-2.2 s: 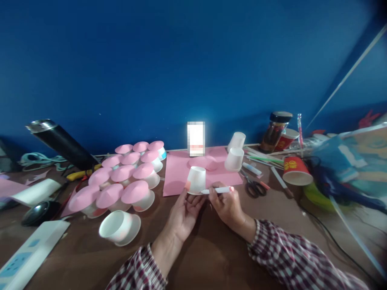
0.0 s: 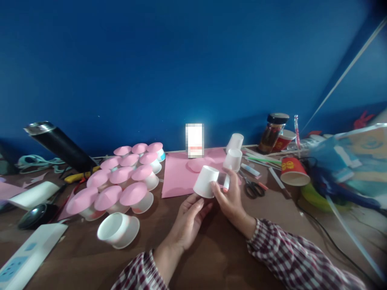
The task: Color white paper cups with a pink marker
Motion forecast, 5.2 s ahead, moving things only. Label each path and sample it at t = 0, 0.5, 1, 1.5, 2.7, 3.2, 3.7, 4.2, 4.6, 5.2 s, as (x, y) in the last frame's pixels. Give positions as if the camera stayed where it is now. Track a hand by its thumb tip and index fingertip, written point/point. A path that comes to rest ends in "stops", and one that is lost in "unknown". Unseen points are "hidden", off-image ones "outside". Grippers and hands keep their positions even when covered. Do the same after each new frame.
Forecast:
pink marker with white barrel: (227, 181) (225, 182) (228, 183) (228, 199) (218, 194) (219, 192) (221, 191) stops
left hand: (205, 199)/(209, 190) (201, 196)/(206, 193) (197, 193)/(198, 191) (196, 191)/(199, 189) (199, 192)/(201, 193) stops
right hand: (214, 182)/(223, 169) (212, 183)/(220, 170) (217, 181)/(222, 169) (220, 197)/(212, 189) (214, 193)/(214, 195) (215, 192)/(214, 194) (217, 190)/(216, 193) stops

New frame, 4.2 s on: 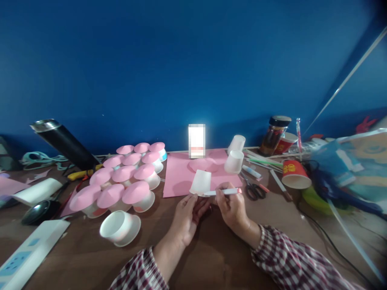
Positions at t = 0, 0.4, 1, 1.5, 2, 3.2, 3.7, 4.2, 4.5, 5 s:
right hand: (218, 191)/(217, 194) (218, 191)/(217, 194) (220, 189)/(219, 192) stops

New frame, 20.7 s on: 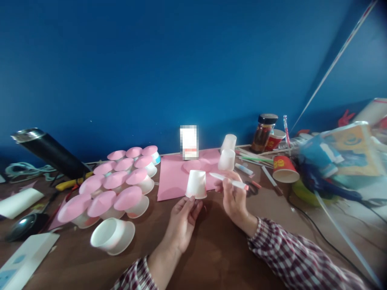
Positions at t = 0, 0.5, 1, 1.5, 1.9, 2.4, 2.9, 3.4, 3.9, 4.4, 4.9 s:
white paper cup: (197, 184) (197, 184) (202, 188) (201, 191) (195, 188) (198, 188) (196, 187) (194, 188) (197, 185) (194, 187) (190, 188)
pink marker with white barrel: (229, 181) (221, 181) (221, 182) (221, 183) (220, 180) (222, 177) (217, 180) (213, 183) stops
left hand: (195, 197)/(195, 199) (201, 204)/(201, 200) (201, 208)/(206, 199) (180, 191)/(194, 190) (184, 192)/(189, 187) (196, 198)/(200, 193) (186, 192)/(190, 188) (191, 194)/(194, 190) (190, 195)/(188, 190) (189, 194)/(192, 186) (201, 200)/(187, 184)
right hand: (225, 178)/(220, 178) (216, 184)/(215, 172) (216, 186)/(216, 174) (212, 190)/(213, 176) (214, 186)/(214, 173) (219, 179)/(217, 168) (211, 186)/(211, 172) (205, 194)/(207, 175) (205, 193)/(207, 176) (206, 193)/(207, 176) (207, 191)/(207, 177)

